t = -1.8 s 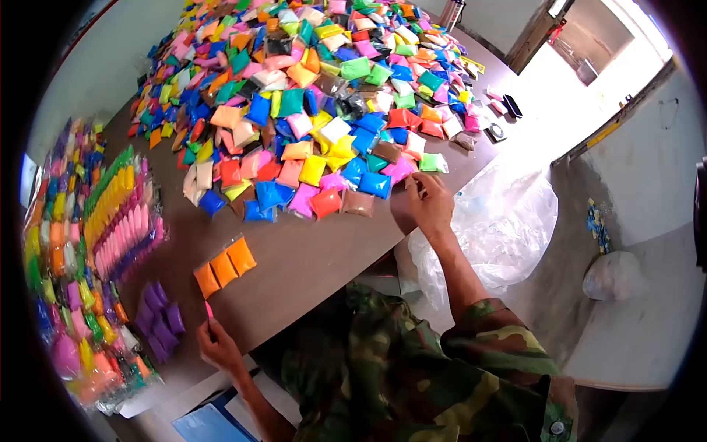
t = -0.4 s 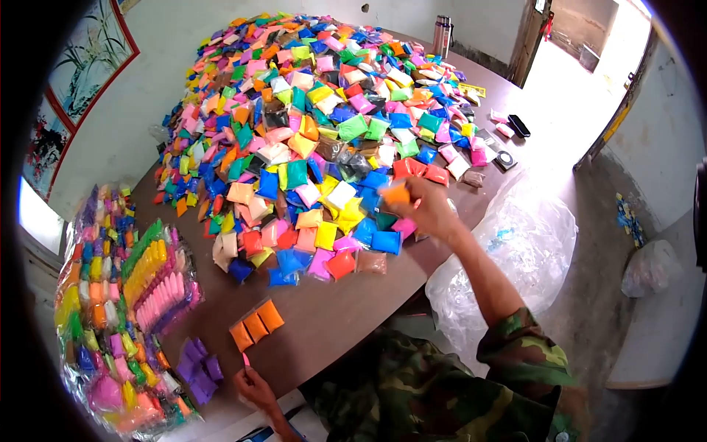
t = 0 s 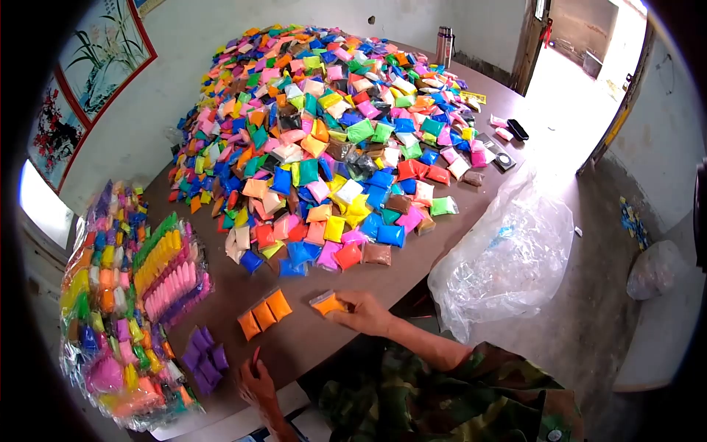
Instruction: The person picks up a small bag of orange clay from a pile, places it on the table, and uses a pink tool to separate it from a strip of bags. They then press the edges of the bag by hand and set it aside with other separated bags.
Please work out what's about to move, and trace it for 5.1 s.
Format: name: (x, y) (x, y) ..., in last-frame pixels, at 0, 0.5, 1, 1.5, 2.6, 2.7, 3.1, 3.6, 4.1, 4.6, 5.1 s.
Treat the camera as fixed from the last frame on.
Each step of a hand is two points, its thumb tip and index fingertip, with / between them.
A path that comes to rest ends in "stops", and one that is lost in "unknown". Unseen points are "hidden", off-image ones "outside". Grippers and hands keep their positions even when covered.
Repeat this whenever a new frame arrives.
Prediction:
small bag of orange clay: (327, 304) (320, 329) (311, 333) (313, 339) (305, 326) stops
left hand: (257, 362)/(249, 362) (318, 331)/(312, 330) (310, 334)/(308, 338) (312, 335)/(309, 343) (310, 333)/(309, 326) (309, 332)/(308, 327) (313, 336)/(313, 335) (316, 339)/(312, 338) (309, 335)/(310, 335) (306, 333)/(306, 334) (314, 335)/(311, 331)
right hand: (327, 316)/(330, 307) (328, 337)/(322, 321) (320, 338)/(318, 331) (321, 344)/(319, 336) (317, 332)/(313, 325) (317, 332)/(313, 326) (314, 329)/(312, 324) (314, 330)/(316, 325) (313, 327)/(314, 323) (316, 330)/(315, 323) (316, 320)/(315, 317)

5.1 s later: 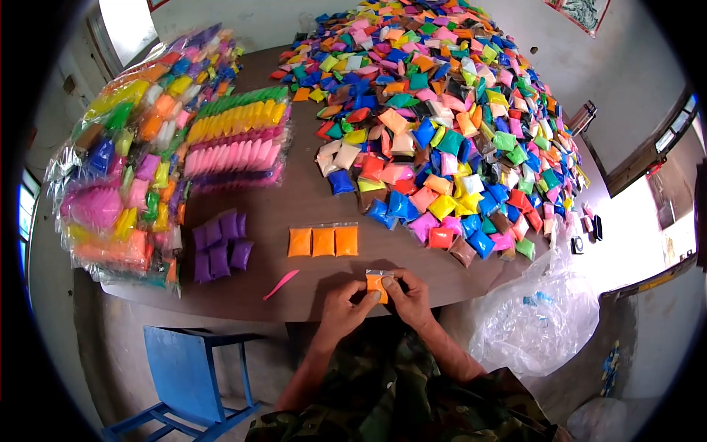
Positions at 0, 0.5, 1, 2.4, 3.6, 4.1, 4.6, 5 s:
left hand: (374, 293)/(371, 286) (370, 290)/(366, 288) (369, 287)/(366, 288) (360, 285)/(357, 286) (368, 290)/(365, 286) (362, 290)/(361, 283) (369, 293)/(366, 294) (369, 291)/(367, 291)
right hand: (385, 279)/(382, 276) (381, 282)/(379, 275) (379, 283)/(381, 276) (383, 288)/(391, 288) (379, 287)/(389, 289) (379, 288)/(382, 282) (379, 287)/(379, 272) (379, 285)/(377, 274)

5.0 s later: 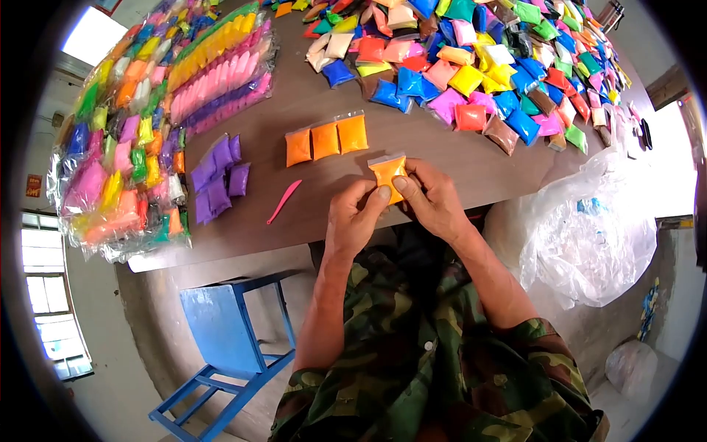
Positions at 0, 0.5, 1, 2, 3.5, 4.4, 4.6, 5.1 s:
small bag of orange clay: (389, 176) (387, 181) (386, 184) (389, 194) (387, 193) (386, 188) stops
left hand: (385, 191)/(384, 192) (382, 190)/(379, 187) (380, 188)/(379, 185) (387, 193)/(386, 187) (372, 189)/(373, 181) stops
right hand: (395, 179)/(392, 167) (393, 183)/(393, 171) (394, 185)/(392, 175) (397, 187)/(392, 180) (392, 195)/(391, 186) (390, 195)/(389, 182) (393, 195)/(390, 182) (388, 196)/(386, 178)

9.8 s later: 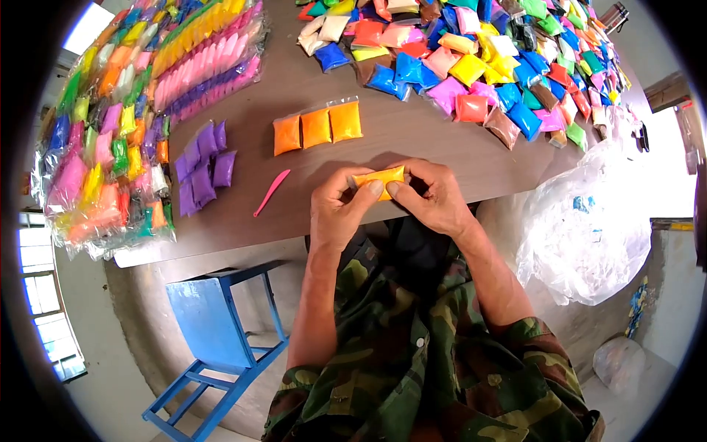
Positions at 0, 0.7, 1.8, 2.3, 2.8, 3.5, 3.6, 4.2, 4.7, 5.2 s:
small bag of orange clay: (379, 180) (383, 180) (383, 176) (388, 172) (389, 171) (388, 180) (387, 181) (382, 182) (382, 183) (402, 159)
left hand: (377, 184)/(373, 174) (378, 186)/(375, 175) (366, 178)/(368, 169) (373, 181)/(374, 174) (373, 183)/(372, 175) (373, 183)/(371, 175) (372, 184)/(369, 175) (375, 186)/(371, 176) (374, 184)/(372, 174) (345, 174)/(348, 167)
right hand: (392, 189)/(387, 177) (397, 174)/(391, 168) (391, 176)/(392, 165) (395, 171)/(395, 160) (398, 170)/(397, 158) (391, 180)/(390, 170) (391, 181)/(390, 171) (388, 183)/(388, 171) (390, 183)/(387, 171) (413, 172)/(412, 157)

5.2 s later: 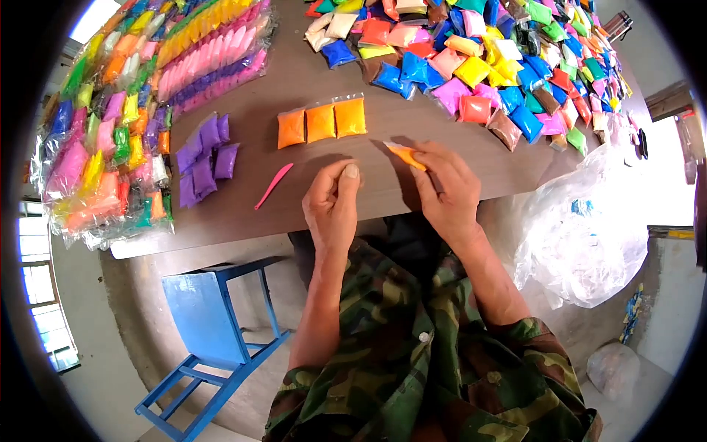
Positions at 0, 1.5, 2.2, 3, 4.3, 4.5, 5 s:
small bag of orange clay: (407, 156) (399, 162) (403, 172) (415, 178) stops
pink plastic clay knife: (274, 186) (274, 186) (293, 189) (386, 165) (380, 175) (400, 191) (394, 192)
left hand: (349, 169)/(352, 162) (344, 179)/(341, 174) (291, 190)/(285, 190) (387, 166)/(383, 165) (382, 177)/(377, 178) (395, 189)/(390, 190) (393, 190)/(389, 193)
right hand: (417, 169)/(416, 153) (390, 212)/(393, 165) (403, 207)/(404, 178) (416, 209)/(419, 187) (422, 203)/(424, 189) (420, 201)/(423, 191) (415, 202)/(420, 192)

